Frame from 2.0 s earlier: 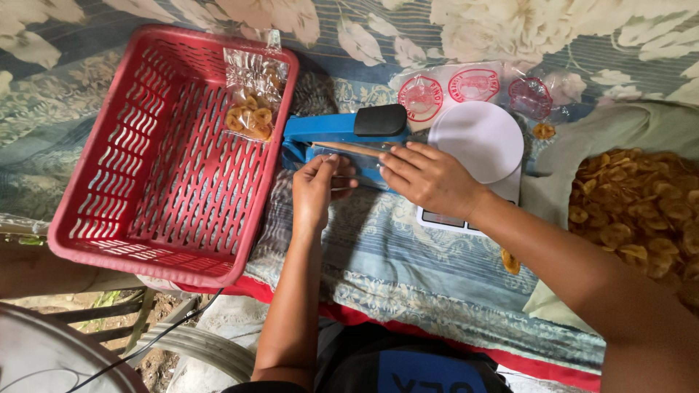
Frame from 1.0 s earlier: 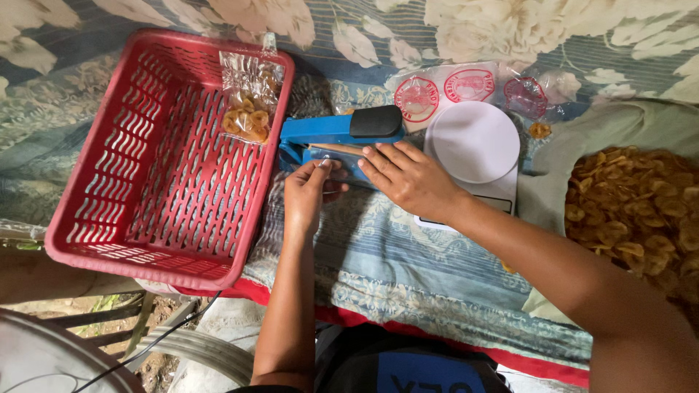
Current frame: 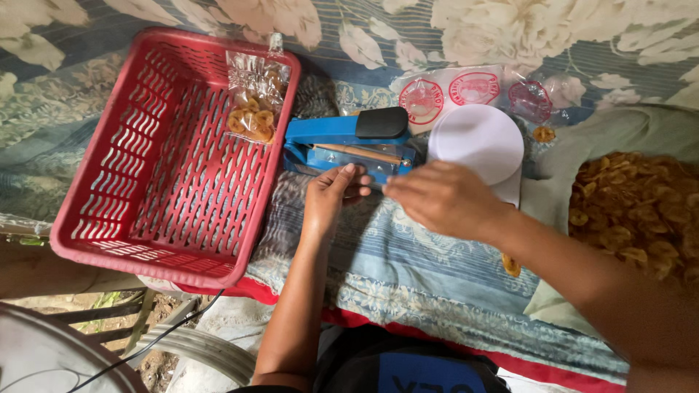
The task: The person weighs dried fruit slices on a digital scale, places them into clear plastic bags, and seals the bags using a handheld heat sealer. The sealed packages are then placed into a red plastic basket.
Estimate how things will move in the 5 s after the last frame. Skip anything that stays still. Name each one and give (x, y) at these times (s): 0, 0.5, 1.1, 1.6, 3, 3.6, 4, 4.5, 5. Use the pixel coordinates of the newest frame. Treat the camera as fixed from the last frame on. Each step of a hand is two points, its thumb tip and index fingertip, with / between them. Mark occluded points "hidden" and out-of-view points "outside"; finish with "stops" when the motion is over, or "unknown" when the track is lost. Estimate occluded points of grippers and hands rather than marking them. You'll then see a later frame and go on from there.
blue heat sealer: (347, 136) (346, 142) (347, 147) stops
right hand: (399, 204)/(387, 191) (327, 112)/(329, 91) (348, 130)/(347, 118) (355, 135)/(349, 123) (358, 134)/(349, 125) (358, 134)/(348, 124) (360, 135)/(350, 123) (359, 134)/(351, 122) (358, 128)/(353, 120)

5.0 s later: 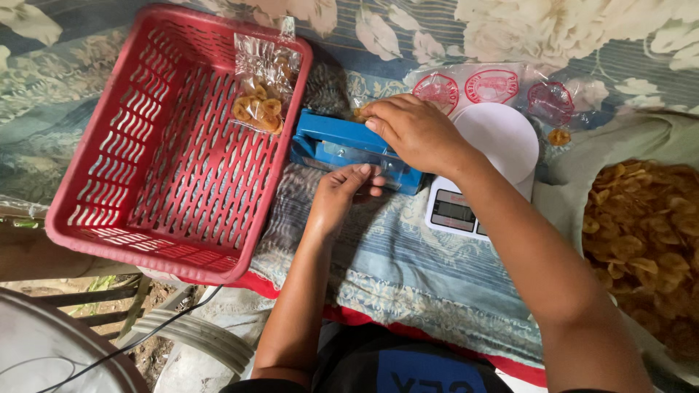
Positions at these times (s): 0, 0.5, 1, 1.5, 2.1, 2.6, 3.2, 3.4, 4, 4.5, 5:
right hand: (371, 123)/(366, 114) (357, 105)/(361, 98) (355, 106)/(361, 99) (362, 116)/(364, 110) (366, 126)/(363, 115) (370, 128)/(363, 118) (371, 128)/(363, 112) stops

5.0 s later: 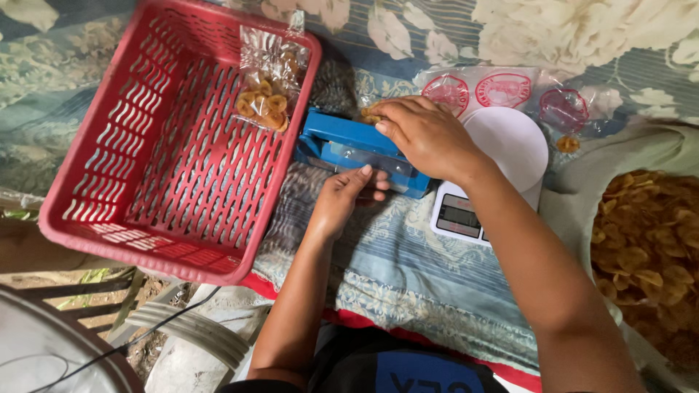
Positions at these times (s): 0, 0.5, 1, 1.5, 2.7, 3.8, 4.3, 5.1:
clear bag of dried fruit slices: (371, 158) (376, 156) (378, 154) (381, 156) (534, 171) (508, 175) (424, 147) (389, 154)
left hand: (365, 168)/(382, 176) (369, 170)/(385, 172) (371, 167)/(387, 167) (375, 165)/(392, 165) (499, 164)/(505, 158) (474, 166)/(476, 149) (393, 176)/(401, 175) (370, 154)/(380, 162)
right hand: (382, 125)/(377, 112) (373, 105)/(381, 97) (474, 65)/(472, 48) (408, 169)/(408, 146) (532, 187)/(538, 160) (552, 164)/(548, 156) (448, 110)/(450, 100) (419, 182)/(412, 168)

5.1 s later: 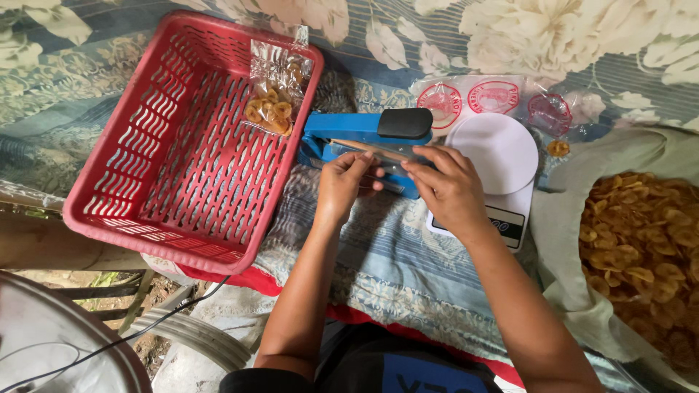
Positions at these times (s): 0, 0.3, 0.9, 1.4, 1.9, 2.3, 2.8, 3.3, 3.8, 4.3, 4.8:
clear bag of dried fruit slices: (384, 153) (379, 152) (378, 152) (378, 154) (379, 154) (380, 154) (375, 157) (374, 158) stops
left hand: (367, 154)/(377, 162) (359, 165)/(370, 170) (355, 166)/(365, 172) (364, 165)/(373, 170) (358, 166)/(368, 172) (358, 168)/(367, 174) stops
right hand: (413, 179)/(405, 165) (413, 180)/(405, 167) (407, 186)/(402, 175) (416, 181)/(409, 166) (424, 160)/(421, 152) (470, 115)/(467, 113) (345, 110)/(346, 84) (363, 123)/(364, 110) (366, 127)/(364, 115) stops

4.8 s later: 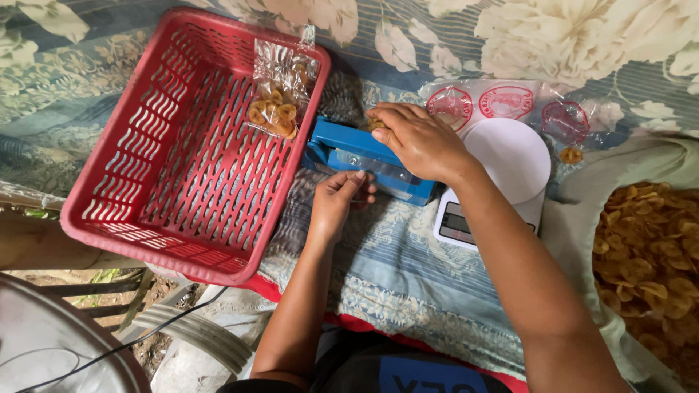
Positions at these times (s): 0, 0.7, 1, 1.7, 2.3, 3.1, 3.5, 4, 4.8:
left hand: (359, 173)/(371, 179) (372, 171)/(384, 183) (371, 174)/(383, 180) (372, 176)/(384, 181) (374, 172)/(386, 175) (385, 166)/(397, 170) (385, 173)/(397, 177) (385, 171)/(396, 173) (359, 159)/(367, 174)
right hand: (377, 133)/(373, 113) (377, 132)/(375, 111) (378, 133)/(376, 112) (378, 131)/(378, 119) (370, 112)/(374, 99) (361, 101)/(365, 87) (365, 93)/(370, 72) (405, 198)/(406, 157) (404, 187)/(398, 168)

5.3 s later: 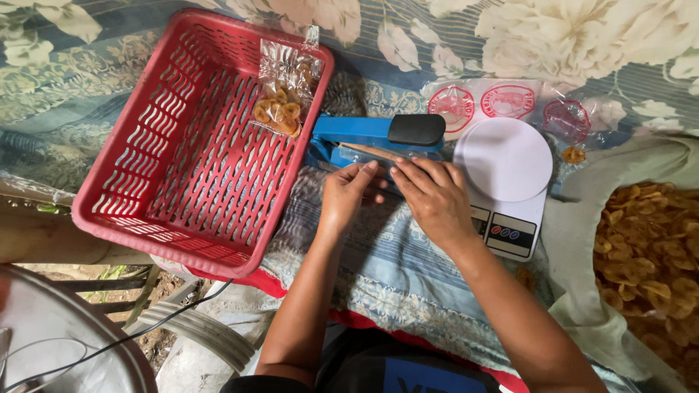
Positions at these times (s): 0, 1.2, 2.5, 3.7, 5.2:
right hand: (404, 188)/(395, 170) (370, 115)/(376, 99) (379, 132)/(379, 124) (383, 136)/(377, 119) (384, 133)/(378, 118)

